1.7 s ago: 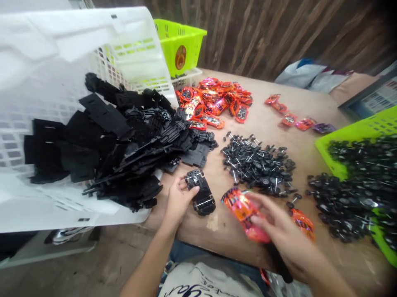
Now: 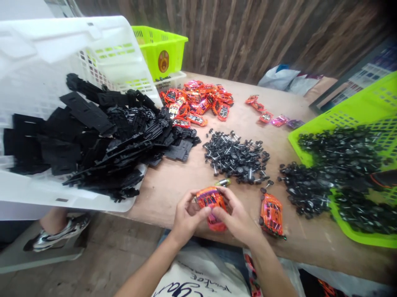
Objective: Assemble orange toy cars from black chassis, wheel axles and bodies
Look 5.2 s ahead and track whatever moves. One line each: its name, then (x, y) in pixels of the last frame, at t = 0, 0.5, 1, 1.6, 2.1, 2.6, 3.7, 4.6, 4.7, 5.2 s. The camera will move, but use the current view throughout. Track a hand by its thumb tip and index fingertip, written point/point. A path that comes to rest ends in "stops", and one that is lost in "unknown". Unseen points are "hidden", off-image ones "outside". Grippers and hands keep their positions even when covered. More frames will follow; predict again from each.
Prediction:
small hammer with yellow head: (225, 183) (225, 183) (225, 183) (225, 183) (225, 183) hidden (231, 205) stops
black toy car chassis: (205, 203) (202, 202) (209, 222) (204, 213) (213, 214) (208, 205) hidden hidden hidden hidden
orange toy car body: (213, 206) (207, 210) (211, 214) (206, 206) (205, 203) hidden (333, 241) (295, 224) stops
black toy car chassis: hidden hidden hidden hidden hidden hidden hidden (196, 182) (200, 182) (181, 182)
wheel axle with black wheels: hidden hidden hidden hidden hidden hidden hidden hidden (314, 207) (262, 207)
left hand: (209, 210)/(204, 194) (206, 206)/(206, 197) (205, 221)/(202, 195) (207, 210)/(203, 205) (211, 206)/(208, 206) (203, 199)/(201, 194) (182, 169)/(191, 158) (204, 190)/(199, 170) (198, 194)/(198, 173) (178, 185)/(165, 174)
right hand: (214, 206)/(213, 193) (212, 202)/(209, 202) (216, 205)/(210, 208) (216, 211)/(209, 212) (227, 200)/(225, 204) unknown

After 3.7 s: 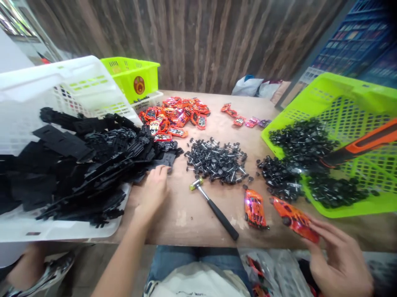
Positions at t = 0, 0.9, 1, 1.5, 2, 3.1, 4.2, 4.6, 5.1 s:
orange toy car body: (294, 219) (266, 212) stops
black toy car chassis: hidden (178, 192) (181, 191) (163, 194) (167, 202) (194, 216) (197, 200) (196, 191) (183, 188)
wheel axle with black wheels: hidden hidden (286, 194) (243, 204) (197, 214) (200, 201) (190, 188) (183, 186) (173, 181)
wheel axle with black wheels: hidden hidden hidden hidden hidden hidden (243, 178) (205, 196) (190, 192)
left hand: (163, 182)/(172, 169) (186, 198)/(180, 180) (181, 203)/(178, 183) (160, 198)/(147, 189) (169, 195)/(165, 192) (201, 215)/(195, 213) (199, 196)/(193, 189) (197, 188)/(191, 183) (182, 184)/(177, 181)
right hand: (298, 235)/(304, 225) (288, 199)/(286, 196) (289, 195)/(290, 193) (192, 211)/(191, 216) (197, 217)/(197, 213) (202, 209)/(200, 192) (244, 180)/(248, 168) (205, 205)/(207, 184) (189, 126)/(189, 123)

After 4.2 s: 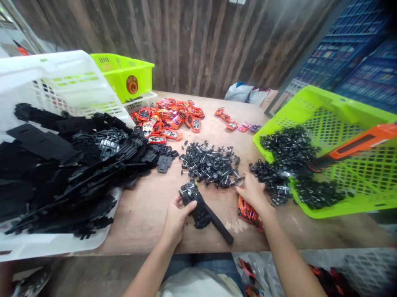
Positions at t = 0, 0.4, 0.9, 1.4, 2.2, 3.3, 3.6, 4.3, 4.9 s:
black toy car chassis: (195, 205) (194, 196) (181, 193) (181, 195) (188, 207) (192, 214) hidden hidden (181, 218)
orange toy car body: (194, 123) (194, 123) (194, 123) (205, 126) (206, 213) (207, 216) (205, 213) (203, 229) (190, 226)
wheel axle with black wheels: (188, 192) (181, 190) (170, 185) (173, 185) hidden hidden hidden hidden hidden
wheel axle with black wheels: (239, 182) (204, 201) (188, 197) (186, 201) hidden hidden hidden hidden hidden
left hand: (197, 201)/(191, 194) (196, 193)/(189, 188) (179, 189)/(174, 185) (179, 189)/(173, 184) (189, 209)/(185, 196) (194, 209)/(197, 199) (199, 216)/(198, 200) (202, 236)/(199, 218) (186, 220)/(184, 207)
right hand: (241, 184)/(244, 172) (203, 210)/(205, 189) (187, 129)/(187, 126) (198, 126)/(202, 122) (200, 218)/(207, 205) (198, 224)/(206, 209) (199, 224)/(205, 208) (202, 220)/(198, 212) (192, 215)/(189, 217)

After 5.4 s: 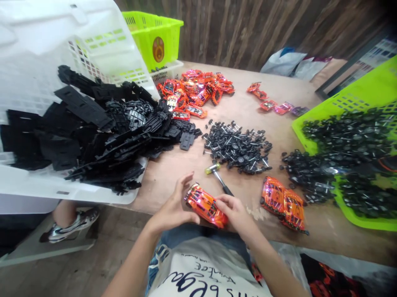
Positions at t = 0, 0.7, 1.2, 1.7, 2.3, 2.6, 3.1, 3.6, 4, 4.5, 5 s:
small hammer with yellow head: (222, 183) (222, 183) (228, 191) (238, 217) (229, 196) stops
orange toy car body: (206, 205) (205, 195) hidden hidden (216, 193) (257, 194) stops
black toy car chassis: hidden hidden hidden hidden (190, 138) (190, 138) (193, 132) (198, 164) (176, 175) (202, 195) (215, 195)
wheel axle with black wheels: hidden hidden hidden hidden hidden hidden hidden (255, 194) (203, 195) (207, 184) (220, 183)
left hand: (202, 211)/(200, 184) (204, 200)/(200, 196) (198, 190)/(193, 184) (194, 185)/(189, 173) (205, 197)/(214, 188) (199, 169)/(201, 157) (182, 137)/(186, 128) (193, 166)/(185, 153) (179, 165)/(179, 166) (209, 193)/(212, 189) (222, 193)/(219, 188)
right hand: (214, 199)/(210, 201) (211, 197)/(210, 196) (233, 201)/(236, 202) (245, 234)/(241, 240) (221, 199)/(217, 187) (260, 210)/(255, 199) (312, 194)/(304, 190) (258, 196)/(257, 192) (203, 198)/(206, 194) (210, 190)/(209, 181) (225, 185)/(224, 170)

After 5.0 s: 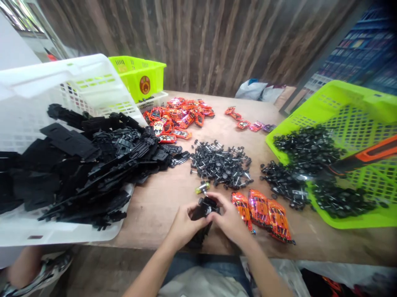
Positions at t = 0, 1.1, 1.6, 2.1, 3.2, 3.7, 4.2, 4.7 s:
black toy car chassis: (201, 219) (203, 191) (201, 185) (198, 179) (202, 213) (201, 213) hidden hidden
orange toy car body: (243, 125) (243, 125) (243, 125) (238, 125) (218, 210) (217, 210) (211, 209) (201, 210)
wheel axle with black wheels: (208, 204) (193, 188) (192, 184) (192, 180) hidden hidden hidden hidden
left hand: (210, 215)/(207, 210) (206, 188)/(199, 185) unknown
right hand: (213, 206)/(211, 190) (214, 206)/(212, 208) (233, 117)/(236, 114) (233, 123)/(236, 119) (211, 215)/(220, 198) (211, 218)/(221, 198) (210, 220)/(215, 198) (202, 216)/(200, 203)

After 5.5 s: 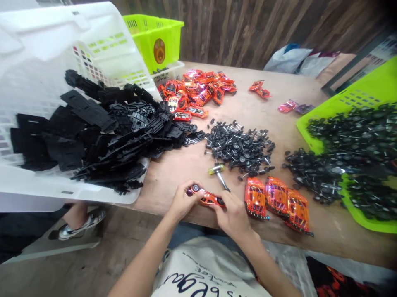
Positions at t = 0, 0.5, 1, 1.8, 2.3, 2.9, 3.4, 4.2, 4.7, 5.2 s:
small hammer with yellow head: (220, 177) (220, 177) (220, 177) (228, 220) (218, 191) (208, 182) stops
assembled orange toy car: (277, 196) (277, 196) (277, 196) (277, 196) (277, 196) (277, 196) (277, 196) (286, 227) hidden hidden
orange toy car body: (298, 210) (298, 210) (298, 210) (298, 210) (298, 210) (298, 210) (303, 208) (359, 264) hidden hidden
orange toy car body: (256, 197) (256, 197) (256, 197) (256, 197) (256, 197) (256, 197) (256, 197) (262, 211) hidden hidden
black toy car chassis: hidden (205, 203) (207, 208) (197, 193) hidden hidden hidden hidden hidden hidden
orange toy car body: (207, 196) (205, 196) (204, 197) (198, 190) (194, 185) (207, 197) (256, 191) (317, 229) hidden hidden
left hand: (206, 196)/(202, 189) (204, 204)/(203, 191) (206, 200)/(203, 199) (195, 188)/(192, 183) (198, 190)/(195, 171) (195, 203)/(209, 191) (265, 200)/(249, 177) (337, 251)/(316, 207) unknown
right hand: (215, 203)/(214, 200) (211, 207)/(209, 198) (216, 187)/(214, 197) (243, 243)/(235, 233) (221, 207)/(221, 192) (215, 203)/(206, 190) (298, 211)/(298, 204) (357, 257)/(349, 237) unknown

